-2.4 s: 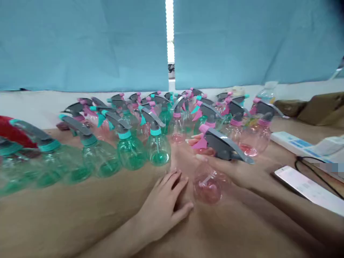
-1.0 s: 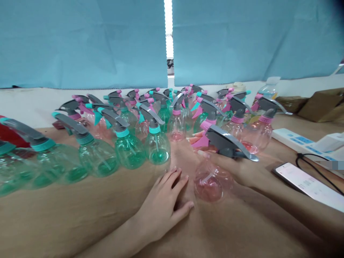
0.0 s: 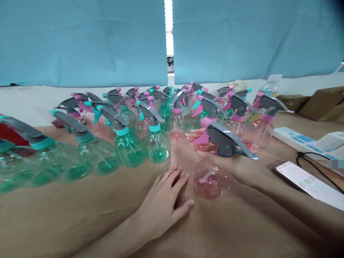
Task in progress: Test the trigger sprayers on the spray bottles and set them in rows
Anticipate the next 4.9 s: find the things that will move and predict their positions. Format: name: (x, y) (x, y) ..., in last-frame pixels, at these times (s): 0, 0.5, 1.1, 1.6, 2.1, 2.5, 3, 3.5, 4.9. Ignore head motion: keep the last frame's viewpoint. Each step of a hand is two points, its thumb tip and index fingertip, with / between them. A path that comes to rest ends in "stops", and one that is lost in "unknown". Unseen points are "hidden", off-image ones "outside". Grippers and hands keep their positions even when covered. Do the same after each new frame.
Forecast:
right hand: (203, 154)/(209, 155) (200, 154)/(204, 155) (200, 154)/(201, 153) (198, 154)/(202, 157) (198, 159)/(197, 154) (198, 157)/(203, 159) (199, 157)/(203, 157) (199, 157)/(204, 157) (196, 155)/(201, 158)

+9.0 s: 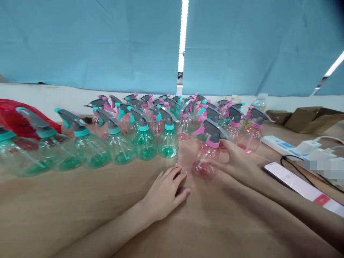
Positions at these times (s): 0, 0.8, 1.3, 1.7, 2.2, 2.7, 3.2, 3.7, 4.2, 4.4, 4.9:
pink spray bottle with grey trigger head: (208, 152) (190, 136) stops
darker pink spray bottle with grey trigger head: (213, 119) (213, 119) (213, 119) (212, 131) (230, 145) (240, 167) (247, 162) (237, 149) (235, 148) (235, 147) (239, 142)
left hand: (189, 191)/(188, 175) (187, 191)/(187, 175) (187, 190)/(187, 175) (186, 188)/(187, 174) (203, 186)/(199, 166) (226, 196)/(212, 162) (230, 201)/(215, 161) (205, 194)/(203, 170) (205, 193)/(201, 171) stops
right hand: (206, 160)/(210, 147) (186, 139)/(194, 124) (218, 134)/(221, 132) (208, 132)/(215, 124) (219, 151)/(224, 143) (225, 165)/(223, 148) (223, 148)/(226, 147) (218, 144)/(216, 140) unknown

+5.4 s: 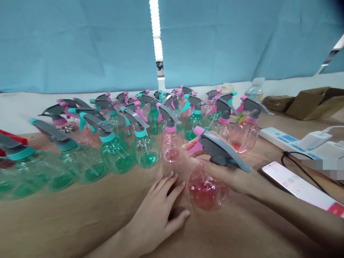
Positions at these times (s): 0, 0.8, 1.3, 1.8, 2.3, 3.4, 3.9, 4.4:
right hand: (194, 161)/(193, 148) (192, 159)/(201, 159) (194, 161)/(196, 158) (191, 162)/(192, 150) (191, 159)/(184, 163) (191, 157)/(186, 161) unknown

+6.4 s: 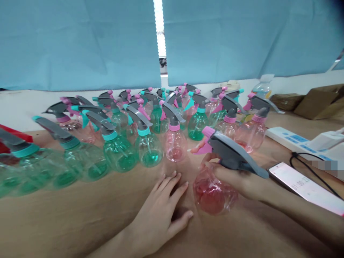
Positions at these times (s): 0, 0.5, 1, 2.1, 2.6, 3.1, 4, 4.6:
darker pink spray bottle with grey trigger head: (219, 177) (219, 178) (218, 177) (218, 177) (218, 176) (222, 180) (216, 161) (213, 150)
right hand: (208, 167)/(206, 168) (210, 167)/(210, 166) (202, 160)/(196, 157) (208, 165)/(202, 160) (210, 165)/(203, 161) (211, 166)/(223, 175) unknown

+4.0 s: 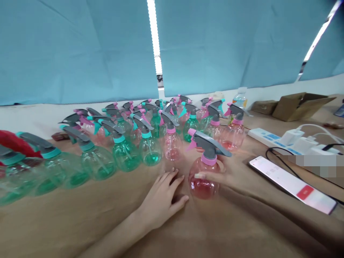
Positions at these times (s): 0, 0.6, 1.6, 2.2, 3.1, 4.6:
darker pink spray bottle with grey trigger head: (203, 154) (201, 146) (193, 131) stops
pink spray bottle with grey trigger head: (214, 129) (214, 129) (214, 129) (213, 130) (201, 179) hidden
left hand: (186, 198)/(184, 178) (185, 196)/(184, 178) (196, 178)/(199, 165) (202, 174)/(205, 164) (209, 208)/(197, 167) (169, 196)/(170, 180)

